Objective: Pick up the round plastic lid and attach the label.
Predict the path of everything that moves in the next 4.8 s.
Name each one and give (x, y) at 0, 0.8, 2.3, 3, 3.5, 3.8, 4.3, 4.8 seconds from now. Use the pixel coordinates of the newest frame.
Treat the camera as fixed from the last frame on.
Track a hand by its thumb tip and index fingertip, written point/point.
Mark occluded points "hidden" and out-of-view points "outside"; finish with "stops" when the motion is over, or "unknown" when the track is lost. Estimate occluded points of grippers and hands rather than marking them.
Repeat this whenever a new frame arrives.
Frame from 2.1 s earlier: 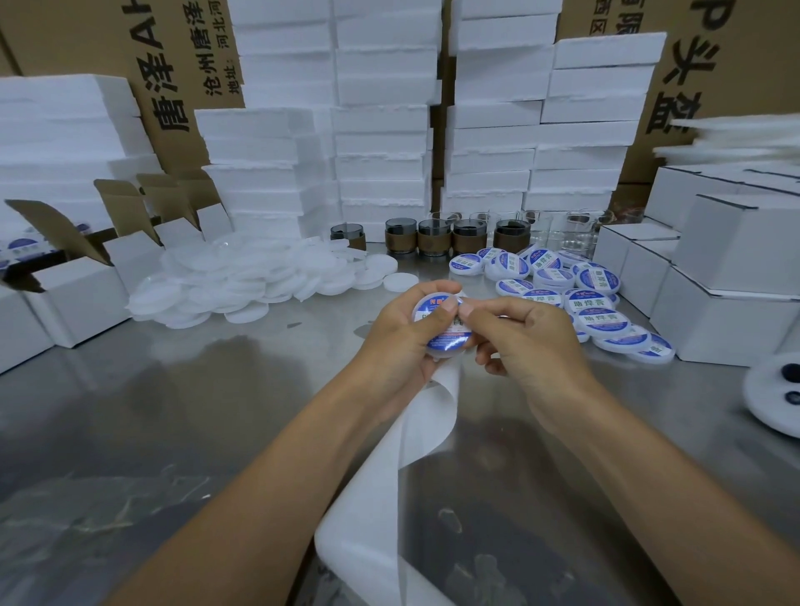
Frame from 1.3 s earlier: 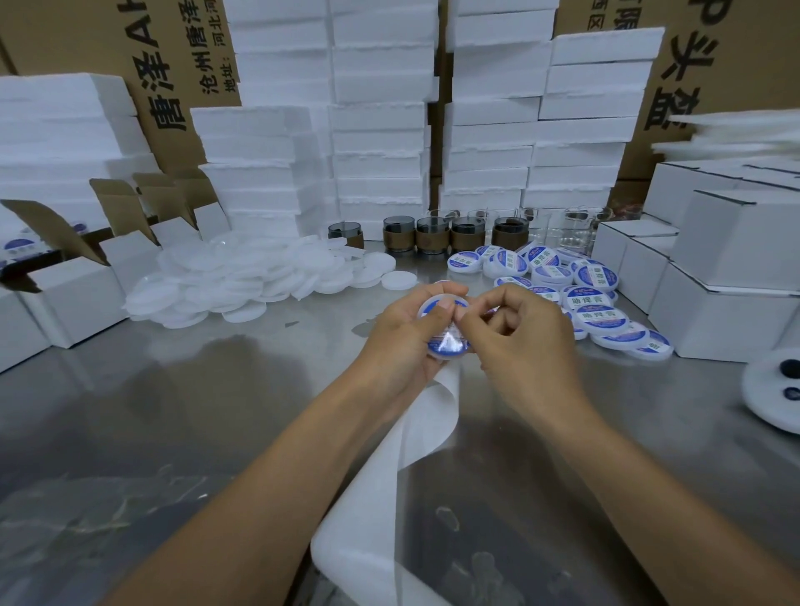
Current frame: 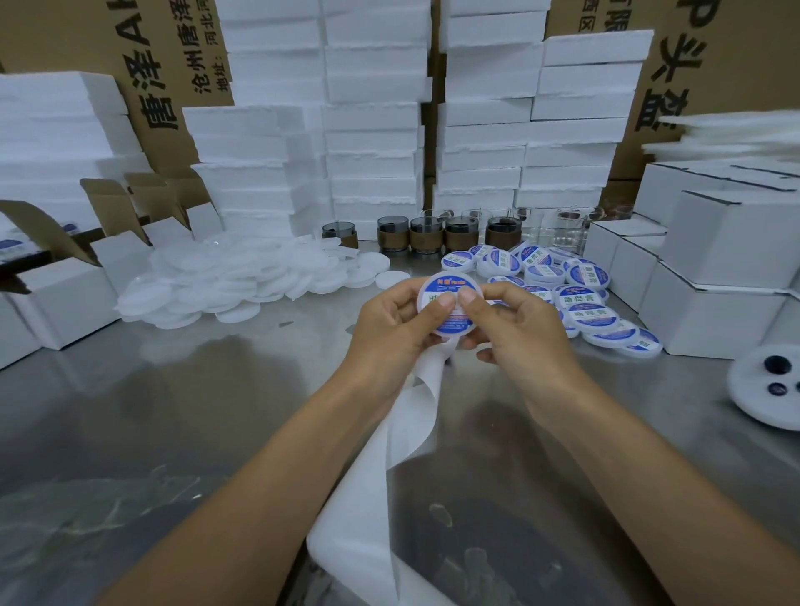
round plastic lid: (450, 304) (449, 303) (496, 311) stops
round plastic lid: hidden hidden (237, 308) (273, 299) (449, 288) (433, 310) (397, 310) (406, 326)
strip of blue labels on white backing: (394, 444) (394, 444) (394, 444) (394, 444) (394, 444) (394, 444) (394, 444) (404, 403)
left hand: (453, 296)/(455, 284) (444, 300)/(451, 281) (242, 310)/(233, 295) (285, 298)/(278, 267) (431, 289)/(443, 263) (424, 270)/(453, 282) (405, 286)/(415, 276) (419, 302)/(430, 299)
right hand: (458, 286)/(457, 293) (451, 300)/(464, 285) (521, 317)/(517, 291) (516, 318)/(511, 294) (468, 289)/(460, 283) (449, 306)/(446, 303) (468, 324)/(457, 294) (436, 331)/(436, 276)

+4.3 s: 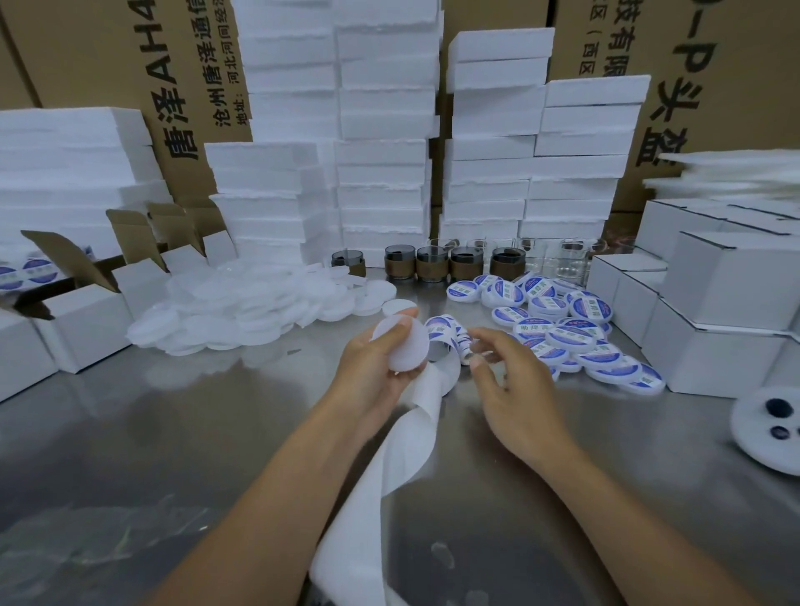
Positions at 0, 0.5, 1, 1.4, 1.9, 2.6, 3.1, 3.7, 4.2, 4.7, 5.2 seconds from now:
round plastic lid: (402, 342) (411, 358) (399, 354) (398, 348) (406, 352) (399, 355) (388, 348) (423, 342) (433, 345) (437, 345) (438, 349)
strip of blue labels on white backing: (406, 444) (407, 439) (415, 438) (410, 438) (406, 434) (403, 431) (403, 441) (425, 457) stops
round blue and white label: hidden hidden hidden (449, 367) (447, 357) (447, 366) (508, 331) (435, 328) (433, 344) (437, 344) (438, 349)
left hand: (411, 319)/(421, 309) (424, 334)/(435, 332) (432, 340)/(419, 331) (421, 324)/(421, 320) (441, 336)/(437, 328) (436, 338)/(419, 332) (421, 320)/(405, 322) (381, 285)/(451, 309) (458, 322)/(458, 311) (451, 324)/(459, 313) (449, 324)/(461, 316)
right hand: (471, 358)/(461, 327) (440, 364)/(441, 310) (474, 347)/(459, 318) (464, 347)/(472, 327) (443, 354)/(447, 322) (456, 357)/(453, 352) (527, 327)/(522, 328) (441, 325)/(441, 324) (438, 334)/(448, 336) (441, 335)/(448, 335) (445, 336)/(455, 342)

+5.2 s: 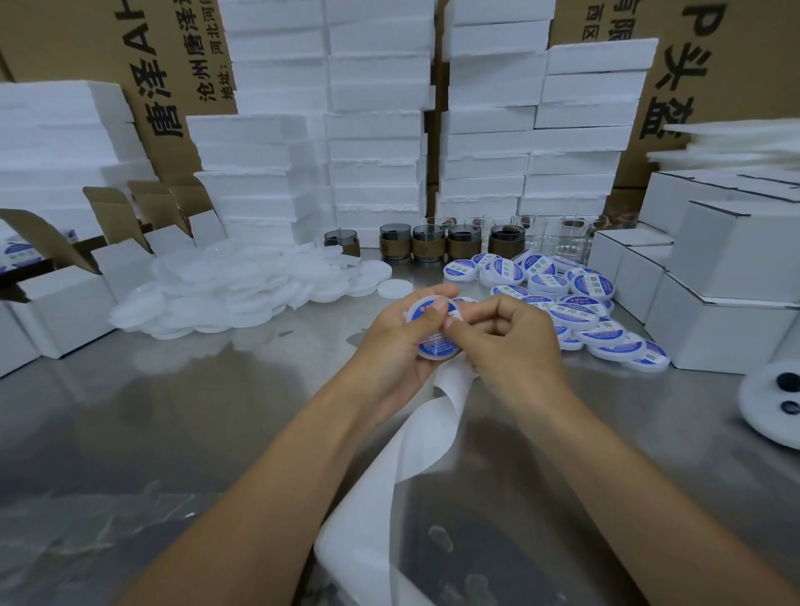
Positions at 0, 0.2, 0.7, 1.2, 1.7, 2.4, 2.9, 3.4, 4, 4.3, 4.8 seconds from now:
round plastic lid: (435, 327) (435, 327) (437, 329) (446, 312) (458, 311) (450, 306) (499, 288) (580, 312) hidden hidden hidden
round plastic lid: hidden hidden hidden hidden hidden hidden hidden hidden (237, 318) (252, 305) (458, 300)
round blue and white label: (435, 327) (435, 327) (437, 329) (446, 312) (458, 311) (450, 306) (499, 288) (580, 309) hidden hidden hidden
left hand: (445, 301)/(458, 293) (447, 300)/(461, 291) (438, 287)/(466, 293) (444, 297)/(464, 299) (465, 315)/(467, 299) (443, 303)/(450, 299) (434, 310)/(437, 300) (393, 323)/(403, 310) (252, 325)/(246, 313) (267, 289)/(262, 291) (439, 282)/(451, 280)
right hand: (442, 314)/(452, 319) (451, 307)/(456, 323) (443, 299)/(447, 330) (452, 297)/(450, 309) (467, 291)/(469, 305) (460, 299)/(469, 297) (509, 291)/(517, 274) (579, 315)/(601, 307) (533, 317)/(524, 305) (531, 320)/(519, 305) (473, 298)/(468, 285)

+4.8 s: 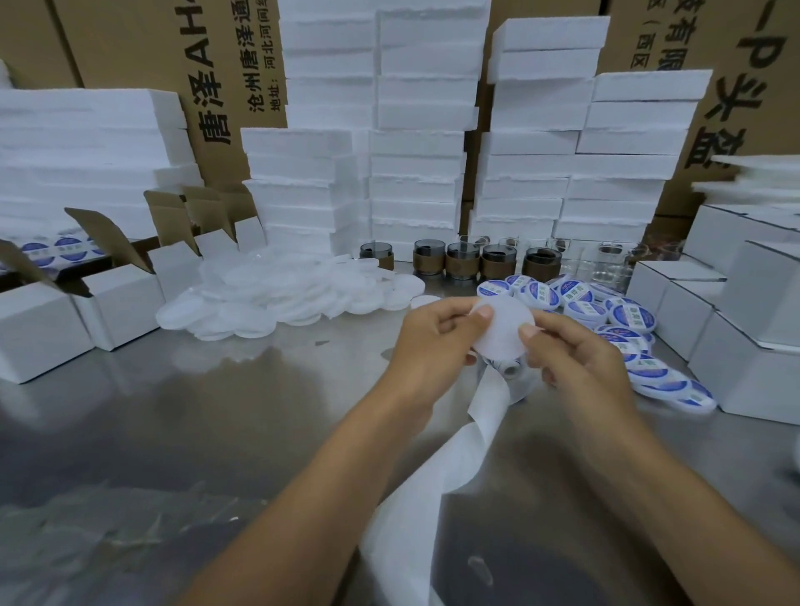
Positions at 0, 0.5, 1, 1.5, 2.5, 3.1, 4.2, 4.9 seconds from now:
round plastic lid: (502, 327) (458, 342) (451, 354) (445, 355) (438, 351) (437, 353) (417, 345) (467, 347)
strip of blue labels on white backing: (460, 452) (460, 452) (475, 457) (469, 457) (453, 452) (444, 449) (470, 481) (470, 481)
round blue and white label: hidden hidden hidden hidden (495, 367) (486, 362) (547, 325) (470, 337)
left hand: (484, 308)/(496, 306) (467, 315)/(478, 310) (467, 331)/(474, 319) (471, 334)/(470, 327) (469, 339)/(454, 318) (477, 337)/(457, 319) (450, 330)/(430, 318) (433, 288)/(484, 315)
right hand: (519, 326)/(515, 313) (533, 330)/(535, 332) (540, 351)/(540, 354) (502, 354)/(507, 362) (485, 367)/(479, 336) (476, 372)/(479, 334) (579, 322)/(569, 328) (478, 333)/(476, 337)

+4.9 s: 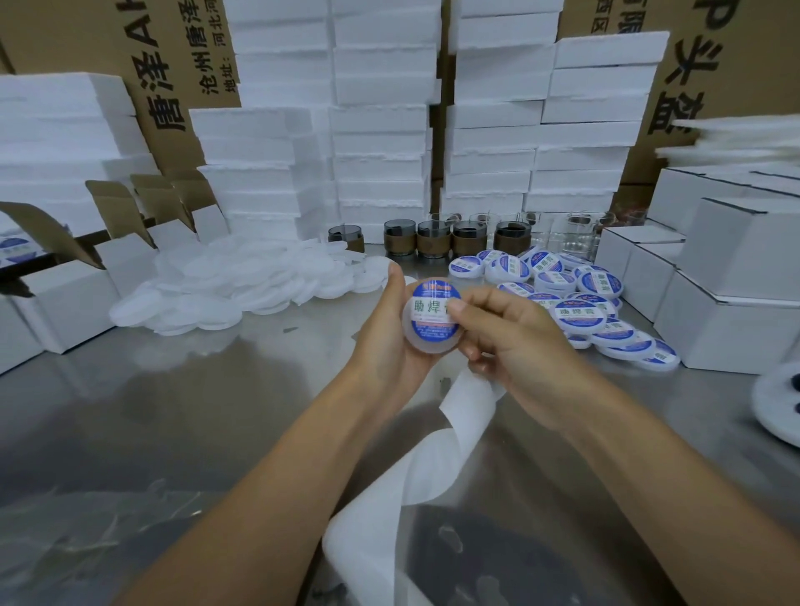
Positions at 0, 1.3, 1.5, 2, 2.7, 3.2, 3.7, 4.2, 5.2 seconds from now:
round plastic lid: (432, 321) (438, 322) (438, 323) (447, 326) (455, 320) (467, 316) (455, 307) (461, 300) (513, 360)
strip of blue labels on white backing: (435, 452) (435, 452) (435, 452) (435, 452) (435, 452) (435, 452) (435, 452) (435, 452) (469, 421)
round blue and white label: (434, 310) (438, 321) (438, 321) (447, 326) (455, 320) (467, 316) (455, 307) (461, 299) (513, 358)
left hand: (395, 263)/(448, 287) (454, 297)/(457, 286) (451, 297)/(457, 287) (454, 296)/(478, 284) (459, 291)/(482, 293) (480, 307)/(482, 302) (477, 318)/(475, 296) (458, 303)/(451, 290) (474, 345)/(485, 316)
right hand: (441, 305)/(439, 310) (444, 313)/(448, 319) (444, 316)/(449, 320) (452, 307)/(469, 326) (459, 295)/(456, 316) (475, 281)/(470, 315) (474, 289)/(479, 287) (464, 303)/(483, 276) (490, 334)/(499, 303)

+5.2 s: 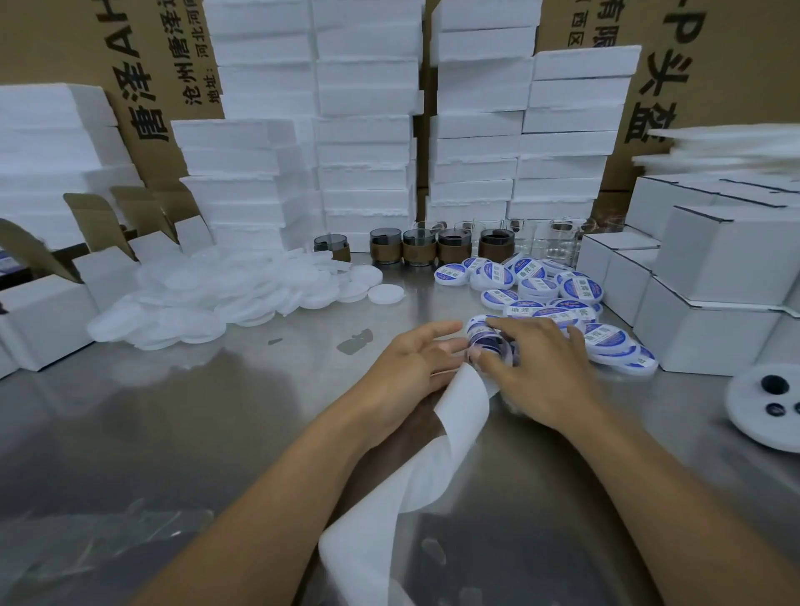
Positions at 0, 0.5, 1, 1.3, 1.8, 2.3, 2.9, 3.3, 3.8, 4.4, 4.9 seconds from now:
round plastic lid: (496, 367) (520, 394) (520, 394) (520, 394) (520, 394) (520, 394) hidden hidden hidden hidden hidden
round plastic lid: hidden hidden hidden hidden hidden hidden hidden hidden (277, 288) (401, 278) (444, 302)
strip of blue labels on white backing: (450, 431) (455, 424) (459, 404) (472, 397) (456, 410) (429, 401) (416, 378) (416, 370) (421, 367) (414, 403) (414, 403)
round blue and white label: (496, 365) (520, 392) (520, 392) (520, 392) (520, 392) (520, 392) hidden hidden hidden hidden hidden
left hand: (458, 354)/(468, 324) (470, 364)/(431, 307) (479, 341)/(449, 323) (443, 348)/(420, 314) (384, 312)/(381, 283) (330, 312)/(340, 290) (287, 306)/(283, 285) (279, 304)/(276, 301) (277, 301)/(286, 302) (378, 284)/(387, 281) (436, 307)/(433, 289)
right hand: (474, 342)/(482, 311) (489, 297)/(476, 282) (499, 290)/(479, 261) (486, 291)/(476, 256) (447, 376)/(437, 384) (435, 365)/(442, 379) (442, 347)/(441, 356) (441, 345)/(440, 355) (444, 343)/(445, 352) (463, 303)/(448, 313) (459, 296)/(434, 309)

